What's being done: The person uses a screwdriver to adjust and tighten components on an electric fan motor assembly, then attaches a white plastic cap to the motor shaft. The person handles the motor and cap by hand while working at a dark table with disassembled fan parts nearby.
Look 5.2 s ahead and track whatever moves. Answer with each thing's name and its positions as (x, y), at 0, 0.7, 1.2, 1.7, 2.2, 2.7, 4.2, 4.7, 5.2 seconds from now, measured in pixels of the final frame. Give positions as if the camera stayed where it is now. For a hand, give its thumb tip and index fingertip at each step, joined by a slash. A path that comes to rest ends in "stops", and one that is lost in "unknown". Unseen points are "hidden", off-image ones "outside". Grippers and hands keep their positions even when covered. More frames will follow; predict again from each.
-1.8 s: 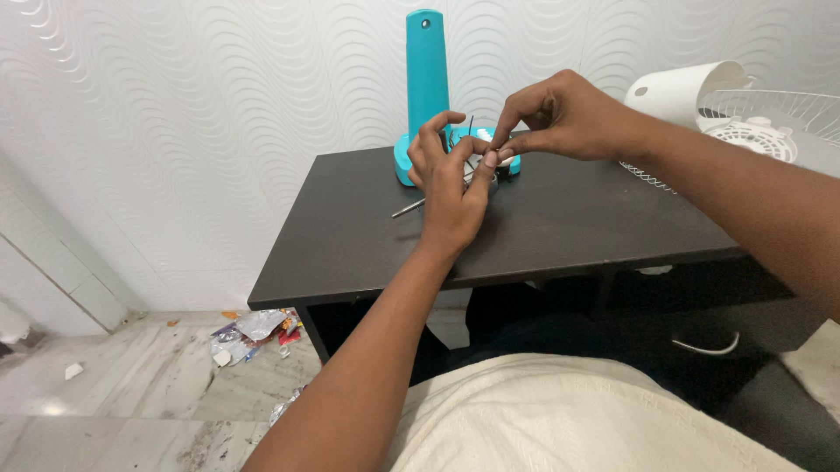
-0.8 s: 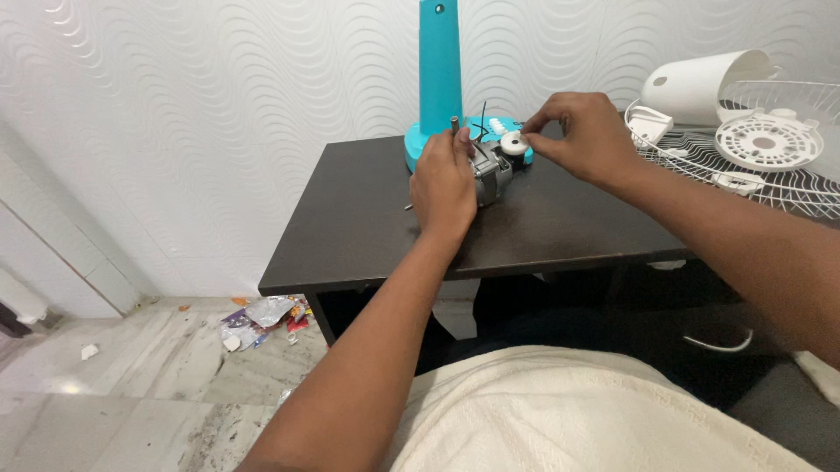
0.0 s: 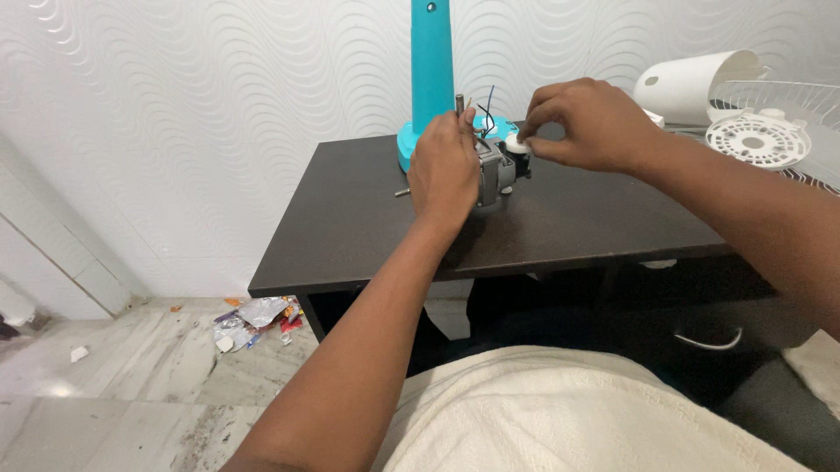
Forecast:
yellow-handled screwdriver: hidden hidden (554, 63) (529, 73) (523, 77) (525, 78) (532, 74) (528, 81) (570, 74)
right hand: (532, 146)/(534, 143) (526, 144)/(527, 131) (559, 48)/(558, 7) (522, 61)/(527, 29) (515, 68)/(520, 34) (516, 68)/(522, 33) (525, 59)/(529, 30) (518, 73)/(527, 31) (546, 37)/(533, 30)

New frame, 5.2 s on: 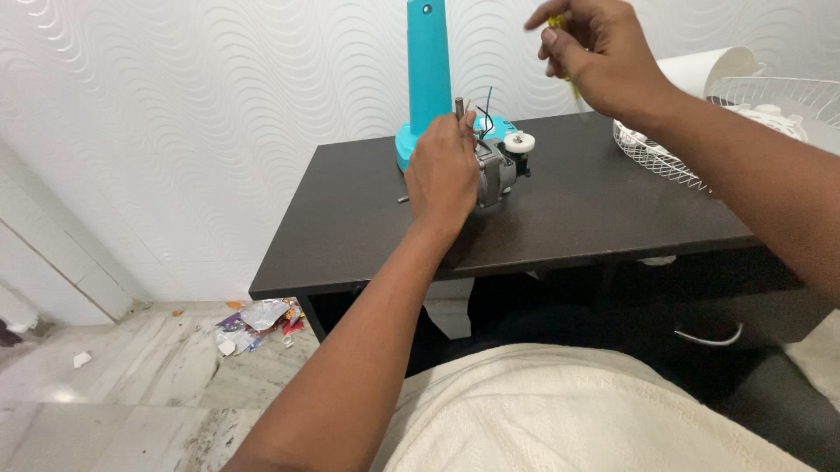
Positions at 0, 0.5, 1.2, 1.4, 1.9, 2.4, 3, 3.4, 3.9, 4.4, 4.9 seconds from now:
yellow-handled screwdriver: (568, 72) (531, 99) (575, 123) (604, 169) (588, 157) (576, 128) (534, 110) (545, 106) (550, 110) (542, 119) (537, 108)
left hand: (470, 112)/(460, 141) (474, 127)/(461, 149) (482, 134)/(468, 148) (496, 137)/(478, 145) (502, 140)/(482, 145) (493, 138)/(476, 145) (488, 136)/(473, 143) stops
right hand: (544, 36)/(531, 29) (521, 151)/(517, 137) (539, 149)/(546, 149) (539, 150)/(541, 157) (542, 158)/(555, 158) (535, 163)/(545, 154) (538, 158)/(524, 148) (530, 159)/(535, 148) stops

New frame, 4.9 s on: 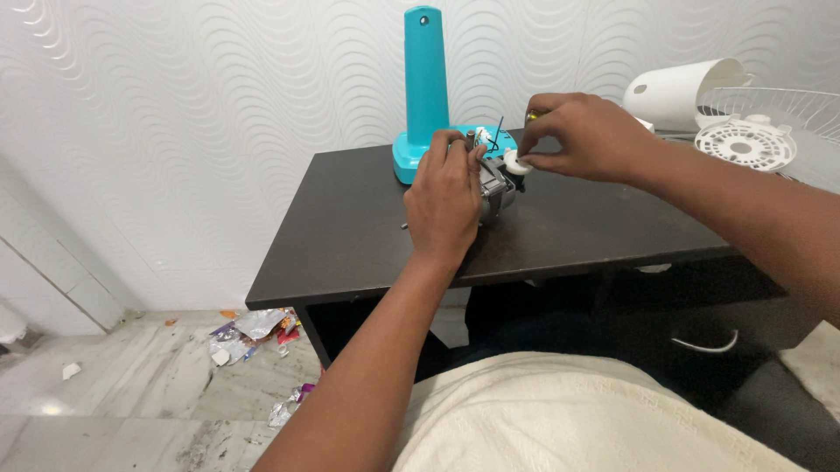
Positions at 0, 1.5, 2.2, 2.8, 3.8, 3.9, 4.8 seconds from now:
yellow-handled screwdriver: (533, 118) (529, 93) (527, 96) (531, 101) (542, 136) (540, 133) (521, 135)
right hand: (528, 165)/(531, 155) (517, 96)/(523, 62) (515, 101)/(521, 65) (520, 99)/(528, 57) (520, 171)/(519, 163) (522, 172)/(521, 162) (531, 169)/(522, 163)

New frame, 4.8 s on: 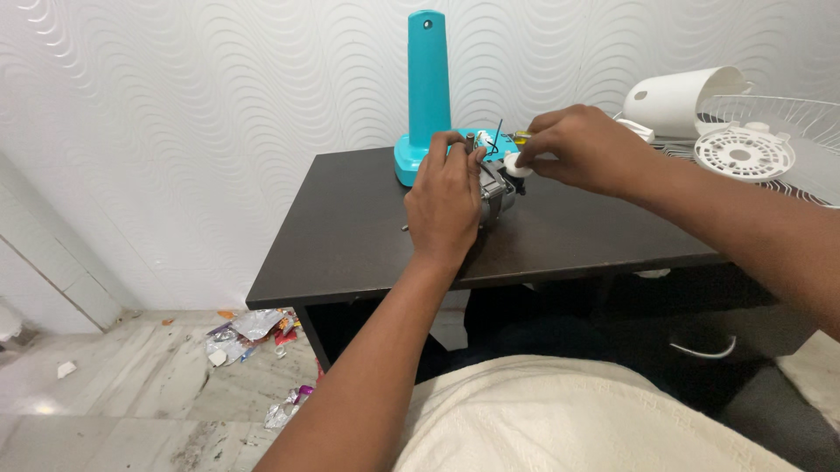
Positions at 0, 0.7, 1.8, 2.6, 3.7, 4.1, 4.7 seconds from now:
yellow-handled screwdriver: (522, 139) (540, 148) (534, 161) (543, 134) (587, 192) (586, 192) (567, 160)
left hand: (482, 149)/(467, 161) (493, 152)/(474, 164) (486, 150)/(470, 160) (487, 150)/(471, 162) (510, 163)/(492, 161) (507, 161)/(492, 159) (504, 155)/(491, 123)
right hand: (532, 172)/(523, 166) (534, 178)/(533, 173) (534, 183)/(528, 179) (530, 178)/(528, 164) (540, 168)/(538, 174) (535, 168)/(538, 173) (531, 164)/(526, 160)

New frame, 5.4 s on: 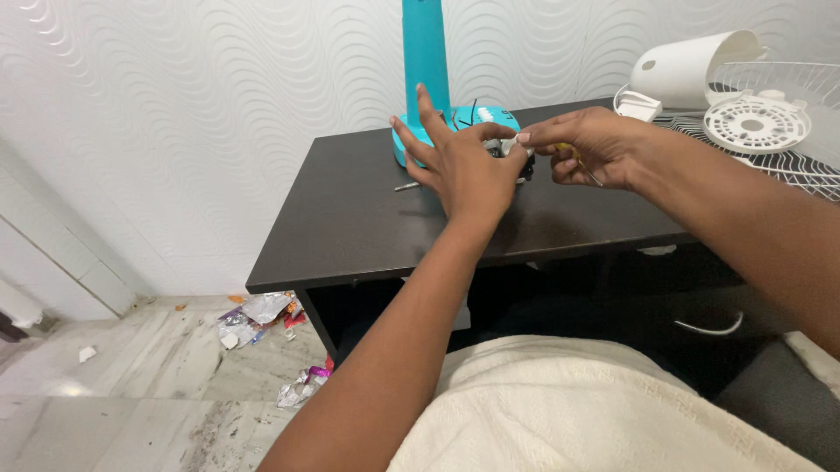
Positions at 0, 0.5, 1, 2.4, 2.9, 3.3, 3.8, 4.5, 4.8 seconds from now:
yellow-handled screwdriver: (576, 157) (561, 156) (577, 88) (535, 98) (557, 99) (548, 90) (610, 151) (599, 163) (598, 168)
left hand: (524, 148)/(510, 146) (526, 142)/(511, 148) (526, 147)/(512, 149) (516, 163)/(505, 139) (517, 164)/(504, 135) (521, 171)/(504, 133) (522, 176)/(509, 138) (520, 180)/(511, 138) (521, 183)/(514, 138)
right hand: (521, 141)/(525, 147) (522, 135)/(533, 147) (574, 59)/(560, 36) (521, 155)/(527, 141) (519, 131)/(521, 125) (530, 142)/(536, 130) (530, 132)/(537, 136) (530, 132)/(534, 144) (529, 136)/(534, 150)

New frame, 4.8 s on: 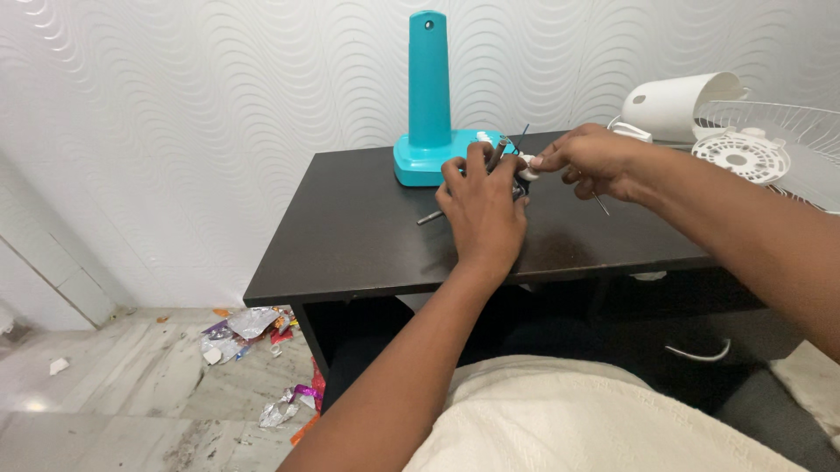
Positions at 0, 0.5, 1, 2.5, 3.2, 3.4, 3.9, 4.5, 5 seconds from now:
grey fan motor assembly with white disc: (507, 191) (508, 191) (510, 187) (508, 186) (501, 187) (495, 180) stops
yellow-handled screwdriver: (595, 194) (581, 179) (588, 176) (609, 190) (581, 172) (569, 163) (571, 172) (569, 171) (574, 152)
left hand: (522, 206)/(516, 163) (525, 207)/(521, 164) (526, 207)/(524, 165) (525, 204)/(515, 160) (522, 193)/(504, 164) (521, 172)/(506, 159) (525, 161)/(511, 166) (518, 168)/(510, 165) (516, 170)/(509, 162)
right hand: (530, 161)/(534, 174) (538, 161)/(543, 173) (541, 164)/(548, 169) (536, 159)/(540, 167) (523, 155)/(519, 157) (520, 156)/(518, 159) (525, 159)/(523, 168) (517, 158)/(522, 166) (557, 135)/(531, 120)

